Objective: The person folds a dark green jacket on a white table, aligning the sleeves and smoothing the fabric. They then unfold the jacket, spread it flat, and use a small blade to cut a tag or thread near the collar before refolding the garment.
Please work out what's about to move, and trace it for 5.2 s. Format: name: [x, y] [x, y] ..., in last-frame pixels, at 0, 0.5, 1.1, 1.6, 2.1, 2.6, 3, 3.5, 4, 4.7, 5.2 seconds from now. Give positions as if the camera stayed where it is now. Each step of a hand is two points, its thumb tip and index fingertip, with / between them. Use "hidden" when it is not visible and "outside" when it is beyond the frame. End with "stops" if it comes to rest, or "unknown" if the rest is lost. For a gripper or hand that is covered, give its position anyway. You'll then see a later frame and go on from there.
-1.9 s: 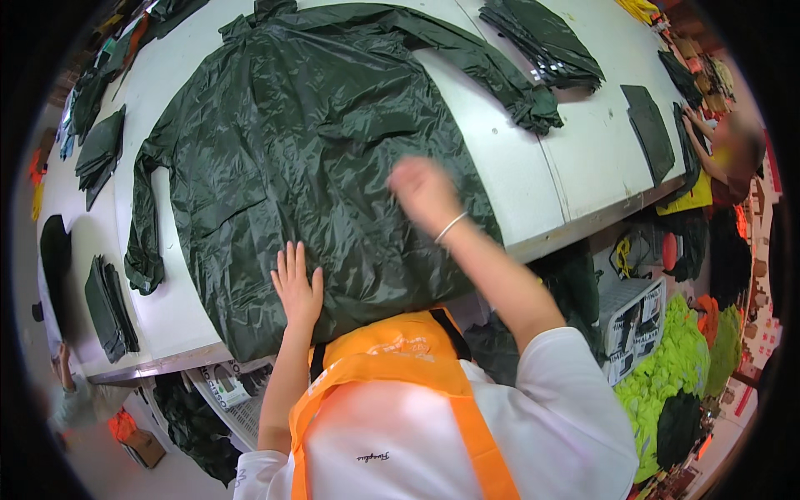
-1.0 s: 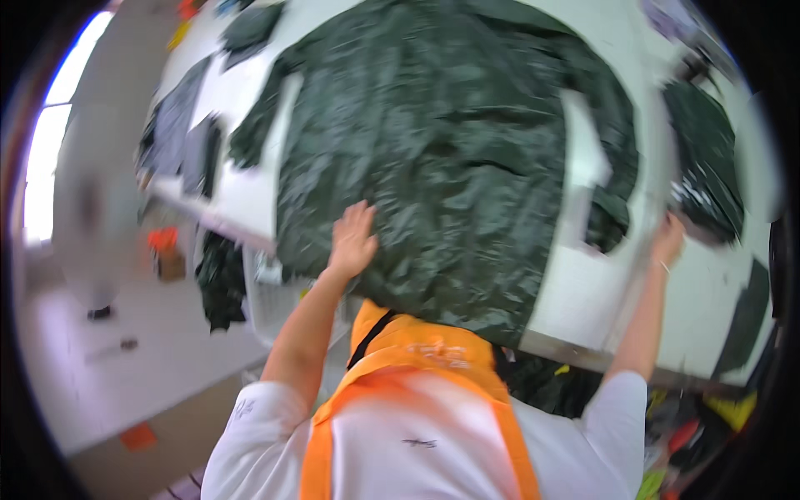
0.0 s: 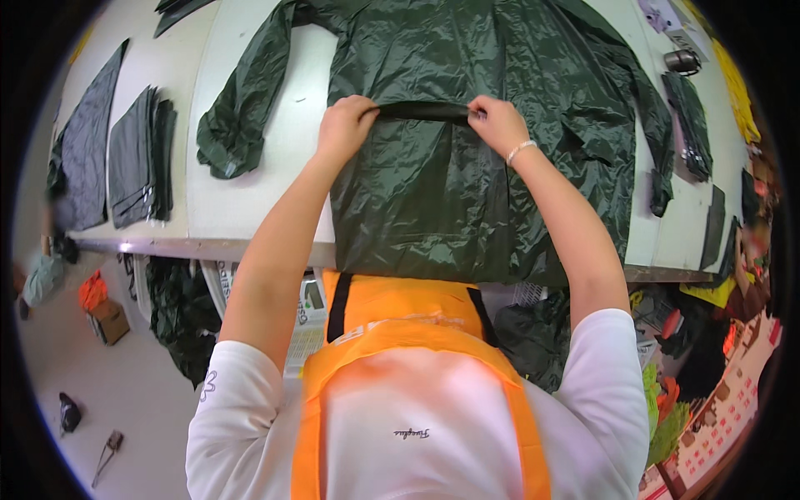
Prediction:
small thread snips: [479, 115] [513, 87] [490, 122] [500, 128] [486, 127] [450, 142] [405, 152] [397, 167] [399, 167] [380, 155] [393, 135]
left hand: [377, 114]/[374, 109] [377, 100]/[363, 100] [463, 129]/[465, 115] [469, 115]/[466, 114] [467, 110]/[464, 109] [245, 173]/[209, 168] [280, 164]/[286, 155] [322, 193]/[309, 177] [349, 185]/[349, 171] [349, 186]/[350, 163] [341, 157]/[343, 147]
right hand: [471, 115]/[473, 108] [487, 87]/[494, 89] [482, 121]/[485, 120] [494, 130]/[502, 126] [487, 132]/[493, 127] [441, 146]/[444, 125] [378, 156]/[367, 128] [368, 179]/[366, 170] [368, 177]/[369, 164] [366, 160]/[358, 144] [365, 145]/[371, 131]

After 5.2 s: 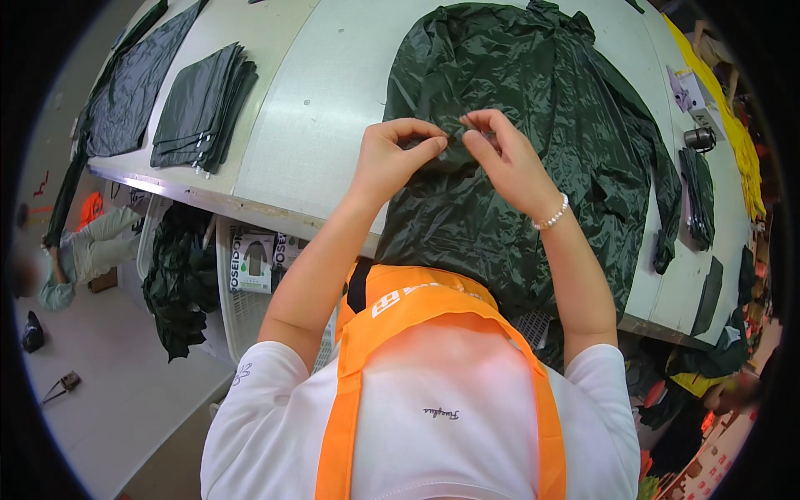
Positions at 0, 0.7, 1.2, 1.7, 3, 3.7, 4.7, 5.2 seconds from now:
small thread snips: [488, 137] [457, 138] [446, 134] [446, 133] [463, 160] [483, 151] [475, 145] [474, 148]
left hand: [440, 143]/[441, 138] [436, 120]/[437, 120] [425, 108]/[429, 115] [423, 110]/[426, 118] [365, 222]/[355, 190] [447, 163]/[442, 150] [448, 150]/[442, 146] [451, 154]/[445, 148]
right hand: [467, 137]/[469, 131] [461, 144]/[466, 135] [449, 141]/[457, 132] [452, 143]/[456, 132] [452, 135]/[446, 139] [460, 137]/[461, 143] [475, 152]/[482, 146] [474, 152]/[480, 146]

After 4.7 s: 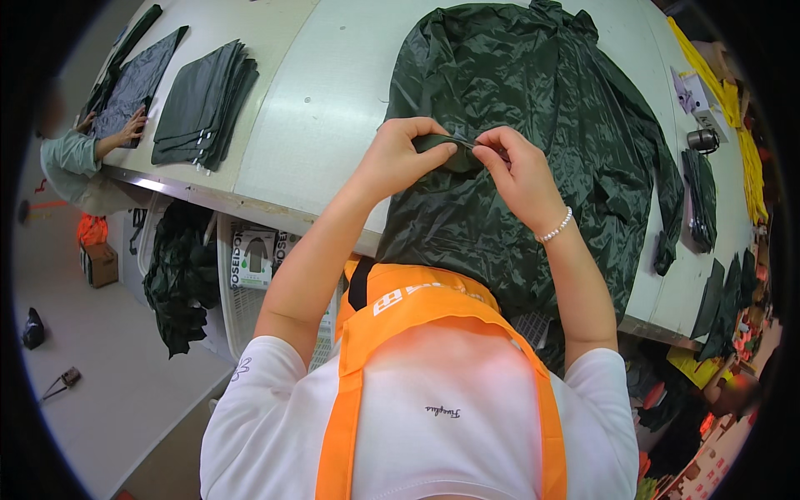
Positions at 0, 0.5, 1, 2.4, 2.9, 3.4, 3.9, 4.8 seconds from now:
dark green jacket: [535, 135] [535, 135] [539, 130] [552, 133] [547, 130] [545, 130] [541, 132] [534, 135]
small thread snips: [476, 145] [475, 147] [504, 140] hidden [519, 140] [574, 171] [545, 198] [487, 199]
left hand: [449, 150]/[443, 146] [452, 153]/[446, 147] [449, 153]/[443, 146] [457, 163]/[441, 140] [389, 109]/[382, 109] [385, 135]/[372, 144] [439, 166]/[432, 147] [450, 192]/[446, 193]
right hand: [476, 152]/[483, 146] [475, 152]/[481, 146] [485, 138]/[486, 127] [483, 147]/[483, 141] [474, 150]/[492, 130] [538, 160]/[556, 165] [521, 188]/[531, 188] [484, 210]/[497, 198]

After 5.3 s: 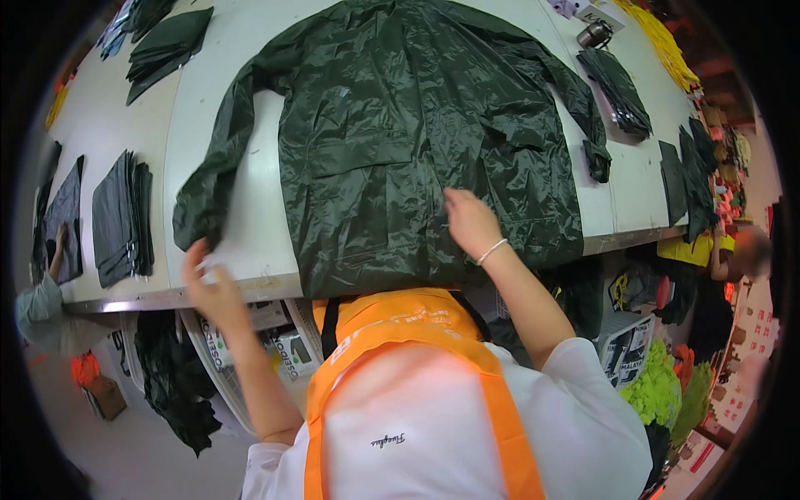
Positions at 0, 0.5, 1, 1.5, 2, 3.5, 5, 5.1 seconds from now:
dark green jacket: [415, 131] [415, 131] [411, 140] [420, 137] [419, 135] [429, 132] [446, 142] [447, 142]
small thread snips: [441, 146] [494, 128] [522, 120] [526, 121] [505, 132] [487, 133] [521, 115] [596, 136]
left hand: [222, 263]/[208, 239] [471, 240]/[461, 206] [477, 231]/[459, 206] [514, 176]/[514, 153] [465, 154]/[466, 136] [456, 151]/[450, 143] [460, 189]/[453, 193] [458, 292]/[438, 313]
right hand: [452, 204]/[450, 193] [516, 222]/[512, 210] [515, 124]/[516, 125] [518, 128]/[524, 133] [503, 139]/[505, 126] [493, 131]/[492, 127] [513, 120]/[514, 116] [582, 136]/[586, 131]

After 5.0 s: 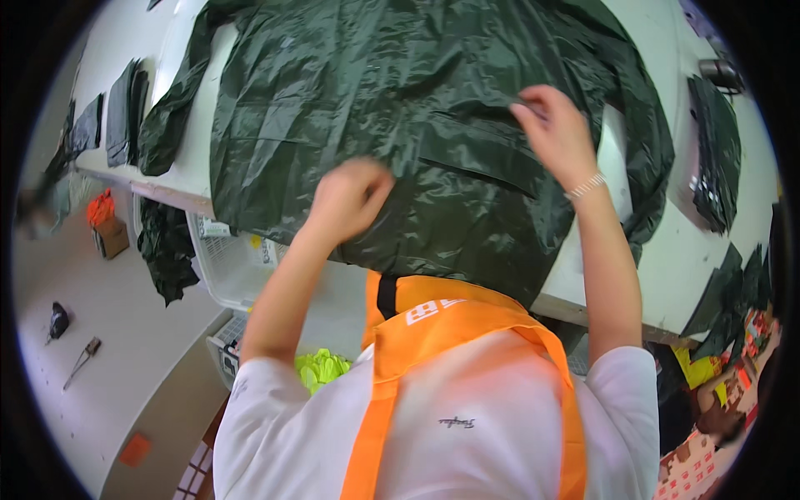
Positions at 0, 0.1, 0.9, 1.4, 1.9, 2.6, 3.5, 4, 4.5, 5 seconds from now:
dark green jacket: [400, 112] [397, 114] [441, 161] [432, 180] [435, 186] [443, 195] [438, 186] [445, 173] [435, 185] [435, 183]
small thread snips: [535, 110] [647, 198] [595, 306] [591, 312] [583, 301] [600, 331] [622, 298] [610, 320] [591, 337] [592, 334]
left hand: [389, 181]/[380, 181] [352, 284]/[327, 293] [554, 268]/[573, 247] [554, 289]/[560, 288] [553, 295]/[561, 302] [573, 275]/[570, 285] [565, 294]/[561, 278] [578, 279]/[575, 263] [562, 301]/[562, 291] [561, 306]/[564, 295]
right hand: [514, 113]/[525, 106] [624, 185]/[638, 180] [576, 298]/[585, 290] [571, 302]/[592, 297] [579, 308]/[584, 299] [580, 316]/[594, 313] [613, 288]/[612, 280] [601, 326]/[607, 313] [580, 337]/[591, 329] [581, 331]/[592, 325]

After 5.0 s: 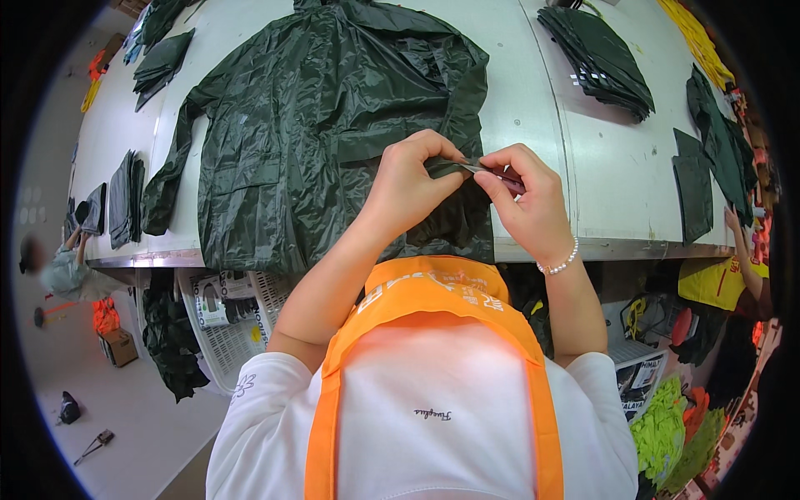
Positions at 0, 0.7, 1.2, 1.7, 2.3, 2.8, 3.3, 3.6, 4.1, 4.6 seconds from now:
small thread snips: [496, 176] [506, 176] [522, 182] [519, 164] [512, 176] [512, 169] [571, 144] [602, 131] [543, 166] [582, 181]
left hand: [456, 175]/[451, 163] [456, 173]/[450, 164] [459, 178]/[454, 176] [471, 182]/[466, 173] [472, 173]/[464, 170] [468, 170]/[459, 166] [507, 206]/[504, 139] [509, 187]/[503, 150] [438, 120]/[426, 105] [441, 146]/[429, 152]
right hand: [480, 177]/[489, 168] [477, 178]/[480, 168] [487, 177]/[489, 166] [493, 163]/[494, 164] [497, 178]/[505, 168] [496, 173]/[504, 163] [553, 138]/[576, 131] [554, 119]/[556, 112] [505, 160]/[512, 149] [548, 165]/[563, 178]

